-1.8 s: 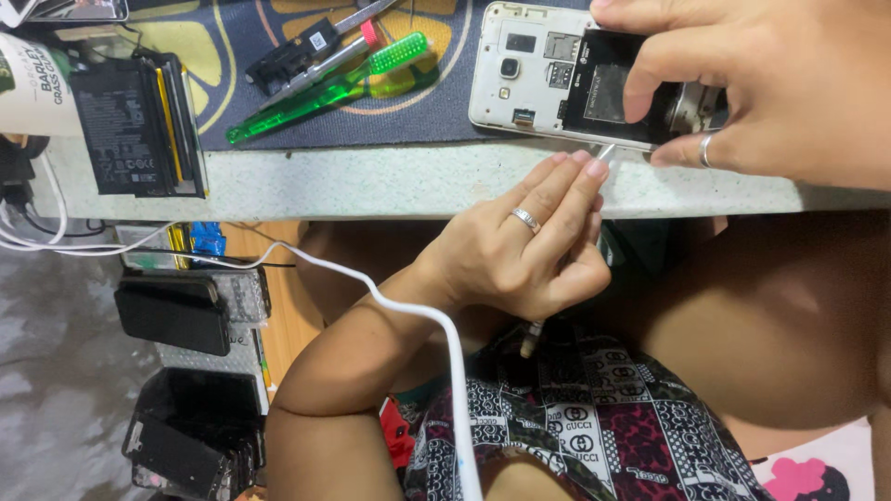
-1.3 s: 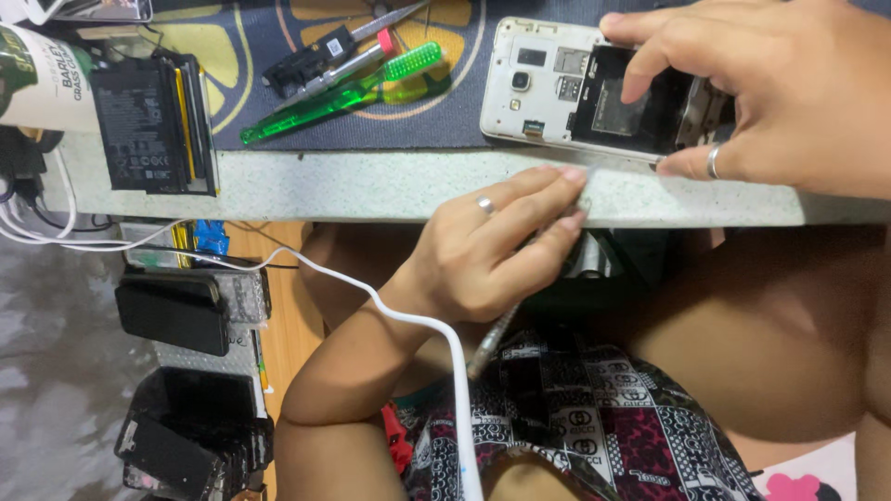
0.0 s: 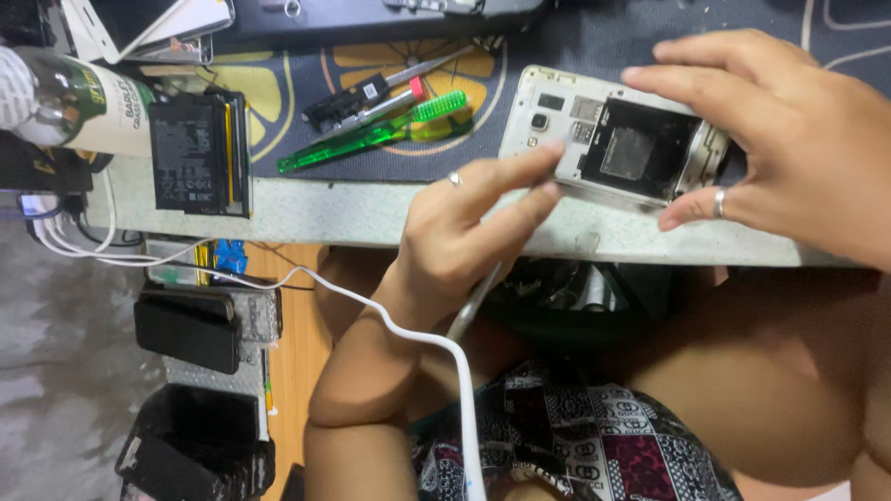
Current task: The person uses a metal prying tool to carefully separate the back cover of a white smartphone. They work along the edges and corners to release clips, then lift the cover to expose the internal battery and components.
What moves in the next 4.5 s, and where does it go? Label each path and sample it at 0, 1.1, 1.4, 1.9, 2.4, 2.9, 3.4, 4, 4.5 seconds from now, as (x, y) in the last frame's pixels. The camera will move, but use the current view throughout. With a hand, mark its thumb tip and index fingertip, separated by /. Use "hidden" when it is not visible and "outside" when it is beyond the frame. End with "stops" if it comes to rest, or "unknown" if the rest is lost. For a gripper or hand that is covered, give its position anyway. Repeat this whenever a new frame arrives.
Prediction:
white smartphone: (617, 136) (628, 142) (626, 145) (629, 147) (617, 155) (598, 147) stops
metal prying tool: (504, 259) (497, 215) (497, 216) (505, 224) (515, 224) (511, 243) (452, 226) (456, 232) (455, 222)
left hand: (536, 208)/(545, 190) (516, 169)/(520, 142) (517, 177)/(521, 148) (525, 187)/(533, 155) (533, 187)/(541, 153) (535, 198)/(537, 176) (507, 186)/(497, 175) (519, 163)/(472, 170) (520, 158)/(471, 161)
right hand: (667, 213)/(641, 78) (663, 113)/(662, 77) (649, 111)/(650, 72) (654, 112)/(658, 78) (633, 118)/(641, 83) (625, 134)/(635, 95) (627, 145)/(627, 106) (600, 137)/(615, 93) (605, 141)/(631, 109)

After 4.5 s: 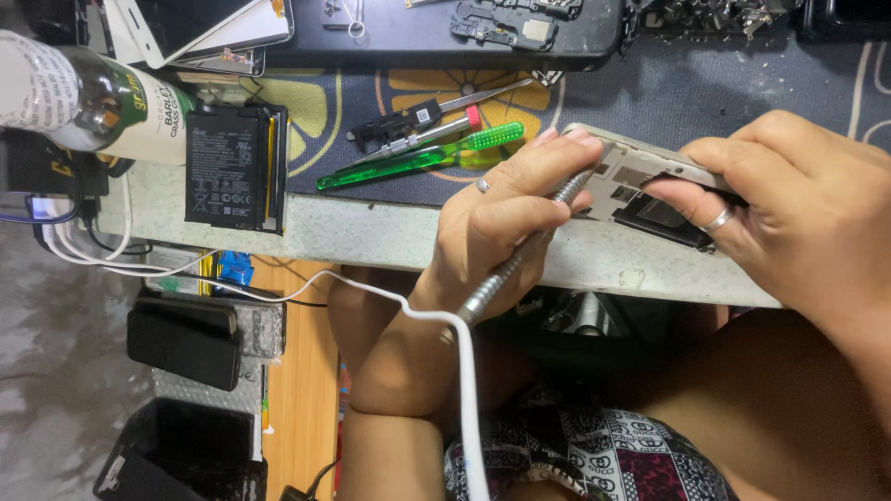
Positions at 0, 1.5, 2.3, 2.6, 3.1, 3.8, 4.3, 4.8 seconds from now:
white smartphone: (647, 188) (647, 188) (663, 178) (668, 176) (672, 160) (671, 160) (676, 152) (673, 147)
metal prying tool: (519, 253) (452, 189) (461, 259) (484, 277) (529, 281) (499, 239) (537, 130) (561, 45)
left hand: (589, 196)/(550, 196) (542, 167)/(501, 150) (554, 218)/(513, 205) (567, 213)/(529, 219) (578, 206)/(559, 217) (582, 188)/(566, 187) (611, 136)/(582, 124) (619, 102)/(574, 61)
right hand: (656, 184)/(688, 157) (662, 183)/(691, 155) (691, 197)/(708, 169) (688, 194)/(708, 176) (680, 174)/(706, 153) (688, 173)/(710, 156) (685, 168)/(717, 142) (691, 162)/(714, 130)

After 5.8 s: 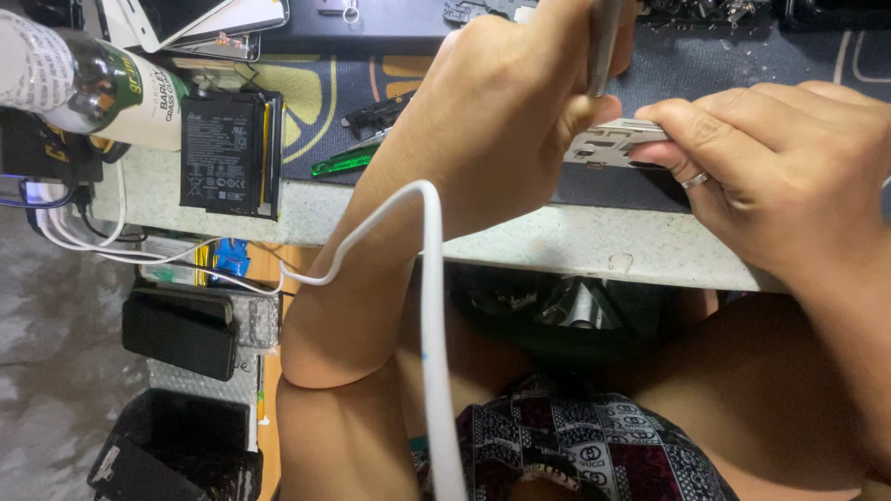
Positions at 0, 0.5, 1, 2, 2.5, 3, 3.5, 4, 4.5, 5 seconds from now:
white smartphone: (640, 142) (640, 141) (637, 129) (631, 144) (634, 138) (630, 136) (630, 145) (633, 130) (627, 137) (622, 139)
metal prying tool: (603, 42) (580, 218) (605, 241) (490, 92) (468, 196) (566, 259) (512, 75) (540, 240) (447, 127) (497, 151)
left hand: (601, 105)/(605, 41) (587, 159)/(597, 139) (596, 178)/(593, 169) (577, 129)/(547, 94) (551, 163)/(517, 148) (581, 158)/(570, 193) (581, 113)/(551, 83) (564, 166)/(549, 177) (541, 132)/(502, 107) (559, 146)/(550, 137)

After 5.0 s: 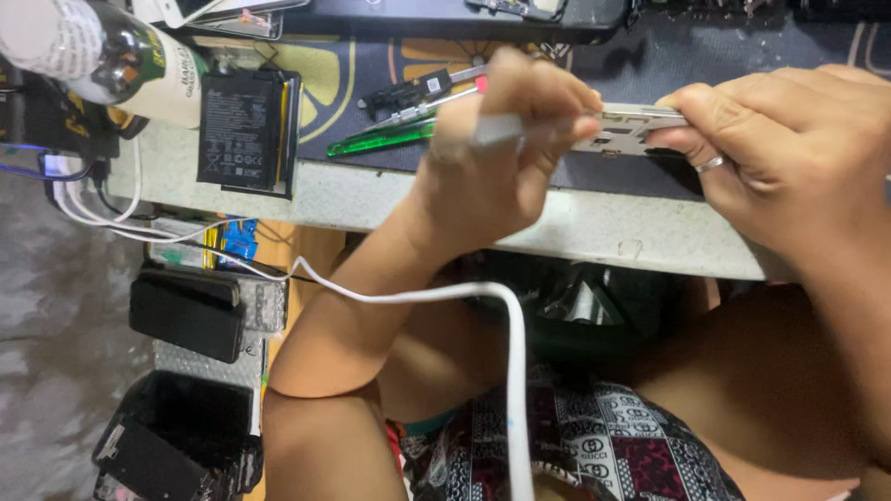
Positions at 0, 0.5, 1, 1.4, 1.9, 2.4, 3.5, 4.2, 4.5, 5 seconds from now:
white smartphone: (651, 125) (654, 129) (650, 131) (657, 130) (655, 130) (654, 122) (673, 128) (661, 128) (657, 124) (668, 122)
metal prying tool: (529, 129) (518, 188) (480, 203) (548, 243) (494, 70) (504, 204) (656, 108) (700, 48) (683, 41) (608, 147)
left hand: (594, 126)/(587, 116) (561, 157)/(576, 150) (563, 168)/(533, 157) (589, 167)/(570, 169) (588, 109)/(553, 91) (602, 164)/(565, 153) (681, 117)/(664, 89) (668, 112)/outside (678, 93)/(689, 40) (658, 134)/(643, 122)
right hand: (679, 140)/(691, 115) (668, 134)/(680, 112) (666, 140)/(680, 120) (678, 138)/(685, 120) (671, 135)/(688, 119) (679, 126)/(695, 117) (673, 126)/(699, 119) (659, 127)/(695, 119) stops

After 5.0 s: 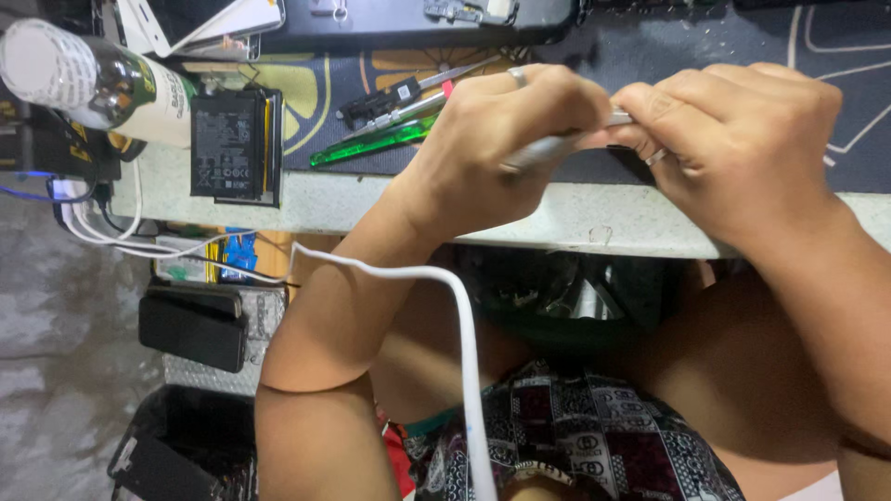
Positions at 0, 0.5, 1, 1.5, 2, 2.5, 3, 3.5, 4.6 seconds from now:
white smartphone: (620, 120) (615, 123) (611, 126) (707, 36) (651, 69) (657, 102) (645, 115) (640, 110) (636, 121)
metal prying tool: (554, 147) (732, 156) (606, 38) (465, 7) (554, 136) (573, 171) (578, 161) (519, 157) (572, 202)
left hand: (600, 132)/(580, 123) (663, 135)/(676, 98) (617, 79)/(602, 36) (559, 62)/(521, 9) (606, 125)/(596, 108) (633, 147)/(623, 126) (643, 128)/(609, 106) (607, 113)/(577, 110) (635, 141)/(608, 139)
right hand: (613, 130)/(636, 109) (664, 128)/(694, 137) (617, 127)/(639, 106) (753, 16)/outside (743, 87)/outside (716, 115)/(693, 94) (726, 81)/(703, 77) (733, 72)/(711, 68) (658, 122)/(700, 102)

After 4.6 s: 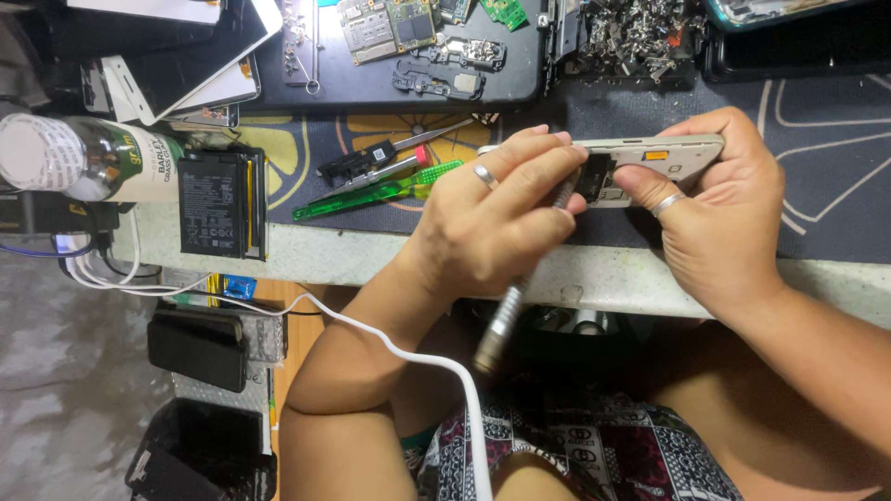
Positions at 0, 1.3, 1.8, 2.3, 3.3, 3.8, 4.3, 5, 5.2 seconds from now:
metal prying tool: (529, 262) (490, 197) (494, 262) (496, 175) (541, 83) (435, 221) (462, 282) (463, 223) (465, 111)
left hand: (586, 203)/(557, 205) (573, 176)/(551, 167) (541, 198)/(542, 205) (559, 179)/(529, 166) (573, 154)/(560, 100) (515, 195)/(486, 180) (514, 214)/(504, 217) (536, 189)/(514, 183) (539, 156)/(508, 133)
right hand: (622, 171)/(660, 152) (621, 176)/(668, 156) (626, 174)/(671, 157) (622, 186)/(678, 168) (625, 181)/(685, 165) (626, 181)/(680, 161) (626, 181)/(680, 160) (619, 182)/(689, 163) (617, 181)/(686, 165)

